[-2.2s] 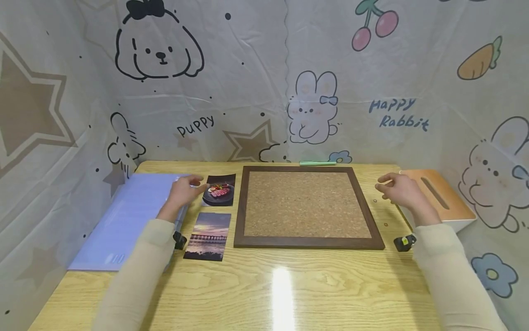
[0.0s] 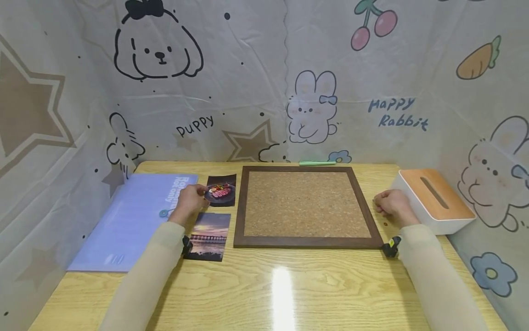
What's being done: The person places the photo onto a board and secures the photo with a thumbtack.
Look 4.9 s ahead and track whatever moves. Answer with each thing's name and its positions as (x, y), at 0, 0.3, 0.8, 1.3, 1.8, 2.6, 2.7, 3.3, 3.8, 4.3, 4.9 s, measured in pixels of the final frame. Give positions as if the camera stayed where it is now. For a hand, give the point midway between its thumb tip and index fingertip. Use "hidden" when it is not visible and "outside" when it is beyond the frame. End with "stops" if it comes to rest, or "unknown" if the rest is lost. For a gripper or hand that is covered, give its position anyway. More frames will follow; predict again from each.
dark food photo: (220, 191) (221, 192) (222, 193) (221, 190) (222, 188) (231, 184) (235, 184) (255, 192) (264, 202) (269, 206) (270, 207)
blue thumbtack: (374, 201) (374, 202) (372, 202) (371, 201) (368, 196) (351, 187) (347, 187) (329, 187) (317, 188) (308, 189) (294, 190)
left hand: (209, 196) (209, 196) (208, 197) (207, 196) (210, 191) (218, 187) (221, 187) (240, 196) (251, 203) (256, 208) (260, 211)
right hand: (373, 201) (372, 201) (370, 201) (369, 199) (365, 191) (348, 185) (345, 185) (326, 185) (315, 186) (306, 188) (294, 190)

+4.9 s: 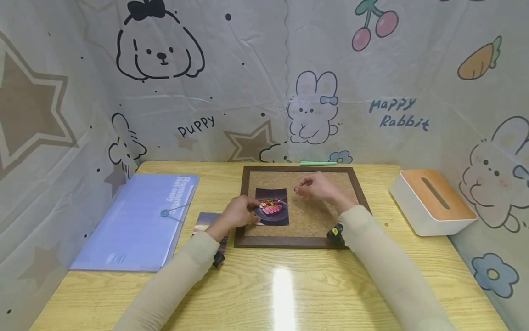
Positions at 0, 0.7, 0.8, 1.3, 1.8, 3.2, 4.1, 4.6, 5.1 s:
blue thumbtack: (295, 190) (281, 191) (279, 191) stops
left hand: (260, 211) (261, 212) (261, 212) (261, 212) (261, 212) (261, 211) (247, 202) (230, 201) (218, 204)
right hand: (295, 190) (280, 193) (279, 192) (276, 191) (276, 191) (276, 190) (295, 183) (313, 183) (331, 185)

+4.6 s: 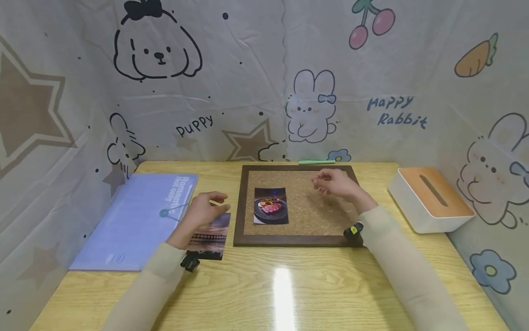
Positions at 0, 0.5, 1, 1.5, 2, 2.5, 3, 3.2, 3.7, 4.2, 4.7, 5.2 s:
sunset bridge photo: (211, 237) (211, 237) (211, 237) (211, 237) (211, 237) (208, 235) (208, 236) (208, 236) (211, 236) (211, 236) (213, 233) (214, 225)
red thumbtack: (384, 222) (384, 222) (384, 222) (384, 222) (384, 222) (384, 222) (385, 221) (384, 221) (384, 222) (385, 222) (383, 222) (378, 213)
left hand: (229, 200) (217, 204) (211, 210) (207, 217) (204, 224) (203, 230) (204, 232) (205, 233) (204, 237) (202, 235) (204, 232) (205, 222)
right hand: (312, 182) (329, 184) (350, 189) (365, 196) (373, 203) (377, 213) (379, 216) (379, 217) (380, 217) (381, 218) (380, 220) (374, 209)

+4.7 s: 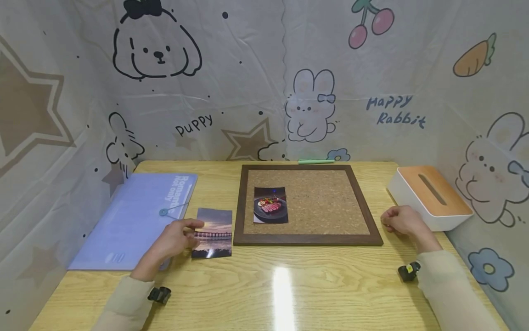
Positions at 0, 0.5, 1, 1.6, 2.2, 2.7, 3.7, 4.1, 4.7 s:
sunset bridge photo: (212, 233) (213, 224) (214, 211) (231, 206) (254, 198) (270, 198) (311, 197) (320, 202) (325, 205)
red thumbtack: (383, 221) (377, 212) (366, 202) (358, 196) (353, 190) (349, 185) (342, 182) (339, 182) (334, 186)
left hand: (204, 231) (205, 221) (205, 209) (220, 203) (242, 195) (259, 194) (300, 195) (308, 200) (311, 204)
right hand: (380, 219) (373, 209) (361, 198) (354, 193) (351, 188) (346, 184) (340, 180) (337, 181) (333, 185)

